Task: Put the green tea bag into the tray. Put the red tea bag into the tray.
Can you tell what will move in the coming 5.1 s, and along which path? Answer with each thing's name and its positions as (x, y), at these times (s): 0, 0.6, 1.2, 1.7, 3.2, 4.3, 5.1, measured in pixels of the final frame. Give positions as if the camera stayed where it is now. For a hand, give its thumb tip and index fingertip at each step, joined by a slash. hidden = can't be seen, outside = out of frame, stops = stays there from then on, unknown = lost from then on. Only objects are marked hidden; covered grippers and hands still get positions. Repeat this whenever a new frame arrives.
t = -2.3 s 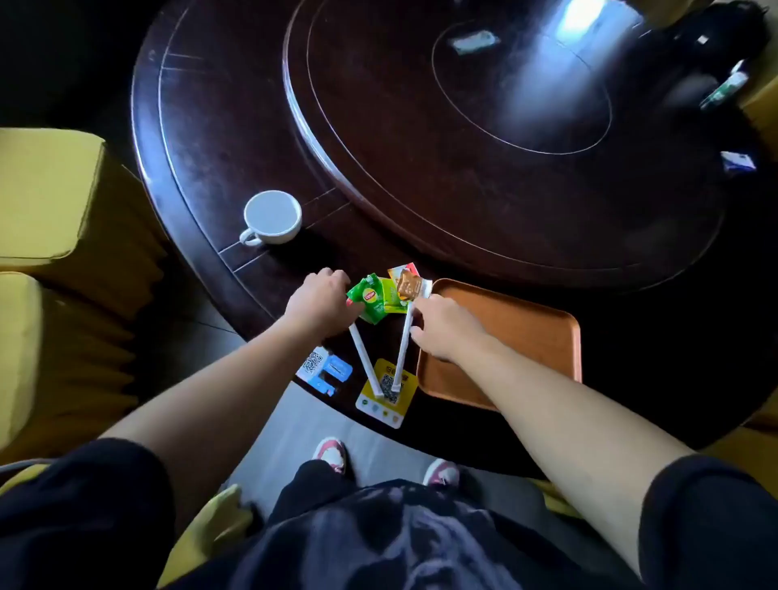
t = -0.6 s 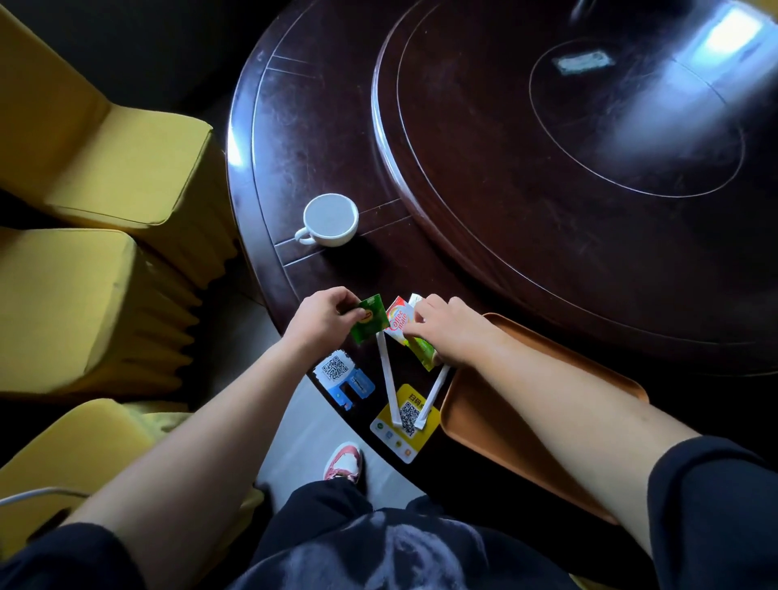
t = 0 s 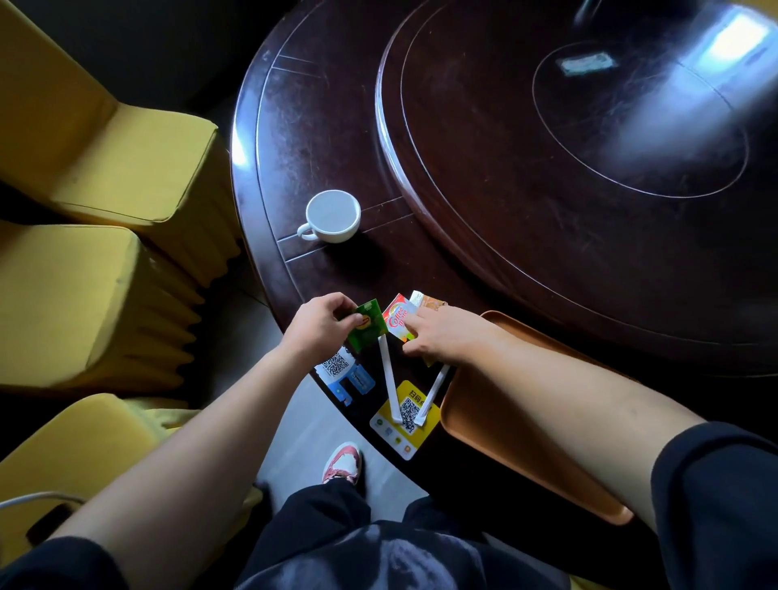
dark green tea bag: (367, 324) (365, 323) (396, 297) (501, 350) (509, 336) stops
light green tea bag: (429, 359) (415, 333) (442, 312) (539, 373) (541, 355) stops
red and white packet: (399, 316) (399, 316) (399, 316) (399, 316) (399, 316) (402, 311) (394, 295)
red and white packet: (450, 311) (450, 311) (450, 311) (450, 311) (450, 311) (429, 323) (420, 310)
left hand: (361, 315)/(357, 317) (360, 316)/(356, 318) (391, 286)/(388, 285) (505, 340)/(500, 334) (507, 368)/(514, 345) (413, 324)/(387, 302) (390, 294)/(382, 290)
right hand: (435, 348)/(409, 346) (430, 343)/(397, 330) (461, 307)/(457, 301) (545, 386)/(550, 387) (532, 375)/(534, 355) (420, 340)/(429, 311) (421, 301)/(423, 305)

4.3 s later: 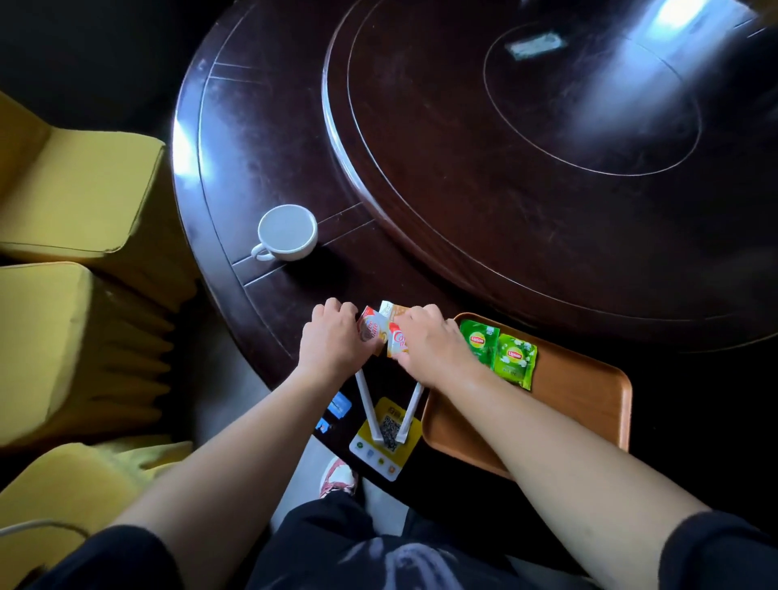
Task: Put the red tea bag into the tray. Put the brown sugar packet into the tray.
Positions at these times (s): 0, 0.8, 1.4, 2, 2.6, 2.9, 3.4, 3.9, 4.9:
red and white packet: (372, 325) (360, 311) (442, 357) (474, 387) (472, 383) (476, 384) hidden hidden (469, 383)
red and white packet: (397, 338) (386, 327) (516, 384) (514, 410) (509, 401) (510, 399) (522, 401) stops
brown sugar packet: (393, 311) (393, 311) (393, 311) (393, 311) (393, 311) (393, 311) (393, 311) (402, 320) (396, 328)
brown sugar packet: (424, 345) (424, 345) (424, 345) (424, 345) (424, 345) (424, 345) (424, 345) (423, 345) (458, 345)
left hand: (383, 338)/(355, 317) (355, 311)/(345, 308) (444, 351)/(442, 342) (479, 384)/(475, 370) (472, 414)/(487, 395) (471, 409)/(486, 389) (404, 349)/(393, 325) (401, 333)/(394, 295) (398, 318)/(394, 298)
right hand: (393, 354)/(399, 322) (388, 315)/(390, 319) (526, 379)/(527, 374) (514, 396)/(515, 394) (505, 419)/(508, 398) (512, 415)/(510, 394) (459, 362)/(463, 341) (413, 358)/(434, 329) (460, 338)/(463, 333)

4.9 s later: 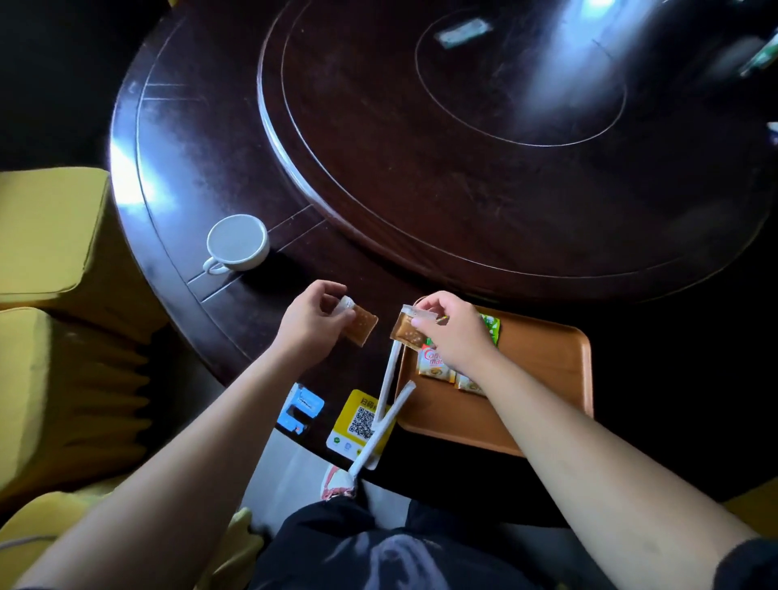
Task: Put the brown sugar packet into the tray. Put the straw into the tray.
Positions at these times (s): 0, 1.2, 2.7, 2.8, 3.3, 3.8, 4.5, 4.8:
brown sugar packet: (355, 321) (441, 406) (433, 408) stops
brown sugar packet: (413, 327) (471, 413) (464, 423) stops
paper-wrapped straw: (382, 428) hidden (361, 457) (359, 459) (338, 423) (316, 386) (429, 366) (525, 387)
paper-wrapped straw: (388, 381) (388, 381) (388, 381) (388, 381) (379, 373) (345, 369) (506, 347) (574, 390)
left hand: (354, 310)/(347, 292) (436, 428)/(445, 417) (386, 383)/(373, 387) (385, 380)/(373, 388) (375, 379)/(366, 386) (321, 342)/(318, 345) (436, 328)/(434, 325) (519, 356)/(520, 352)
right hand: (415, 320)/(417, 315) (476, 426)/(474, 400) (404, 364)/(400, 350) (399, 365)/(390, 348) (388, 353)/(380, 355) (385, 348)/(368, 346) (492, 358)/(493, 374) (554, 395)/(549, 395)

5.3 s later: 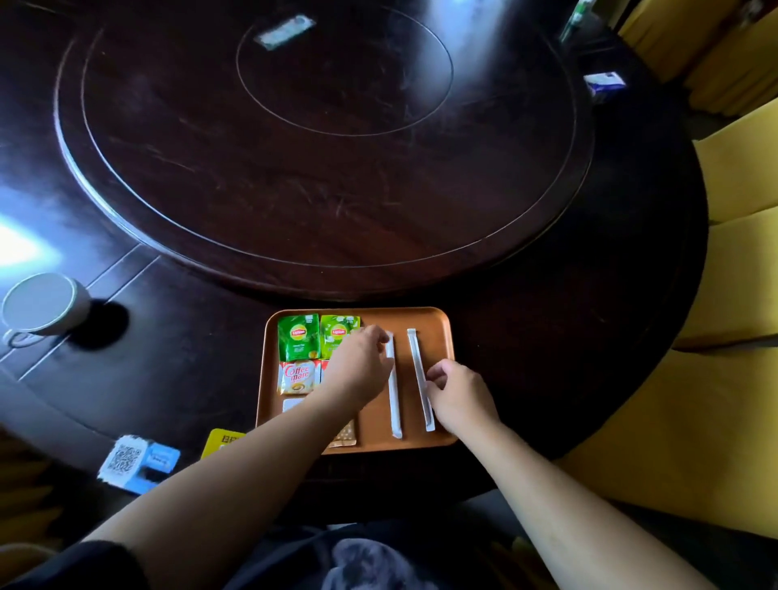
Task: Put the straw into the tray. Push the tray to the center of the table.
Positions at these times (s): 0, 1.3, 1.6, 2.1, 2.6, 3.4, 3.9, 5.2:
paper-wrapped straw: (393, 384) (395, 377) (367, 206) stops
paper-wrapped straw: (421, 380) (424, 378) (395, 207) stops
left hand: (389, 360)/(385, 341) (407, 405)/(403, 353) (345, 367)/(335, 342) (262, 385)/(266, 366) (211, 359)/(218, 340) (232, 196)/(244, 188) (250, 197)/(262, 184) (19, 373)/(7, 375)
right hand: (425, 378)/(426, 380) (419, 380)/(423, 356) (440, 366)/(446, 348) (448, 375)/(454, 361) (427, 349)/(434, 336) (418, 201)/(417, 196) (423, 204)/(420, 197) (203, 289)/(200, 255)

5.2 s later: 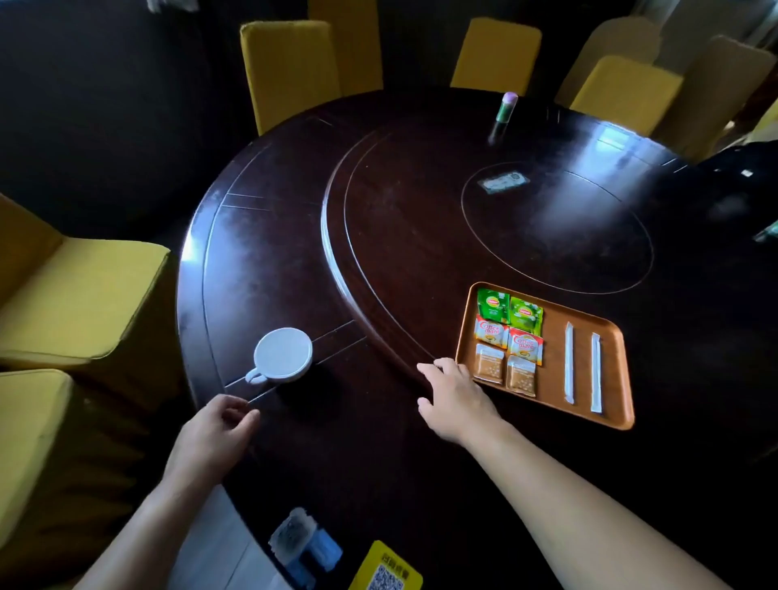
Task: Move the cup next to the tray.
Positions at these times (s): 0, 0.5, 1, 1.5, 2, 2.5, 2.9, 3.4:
white cup: (283, 355) (285, 354) (320, 323) (419, 294) (439, 301) (437, 300) (437, 299) (445, 304)
left hand: (259, 414)/(250, 412) (259, 373)/(256, 375) (295, 338)/(293, 345) (397, 301)/(394, 304) (417, 309)/(418, 312) (415, 318)/(411, 311) (407, 308)/(413, 299) (417, 304)/(419, 297)
right hand: (421, 396)/(422, 361) (415, 414)/(415, 364) (422, 414)/(417, 361) (421, 413)/(416, 362) (418, 407)/(414, 361) (455, 427)/(448, 389) (461, 425)/(450, 388) (470, 432)/(461, 396)

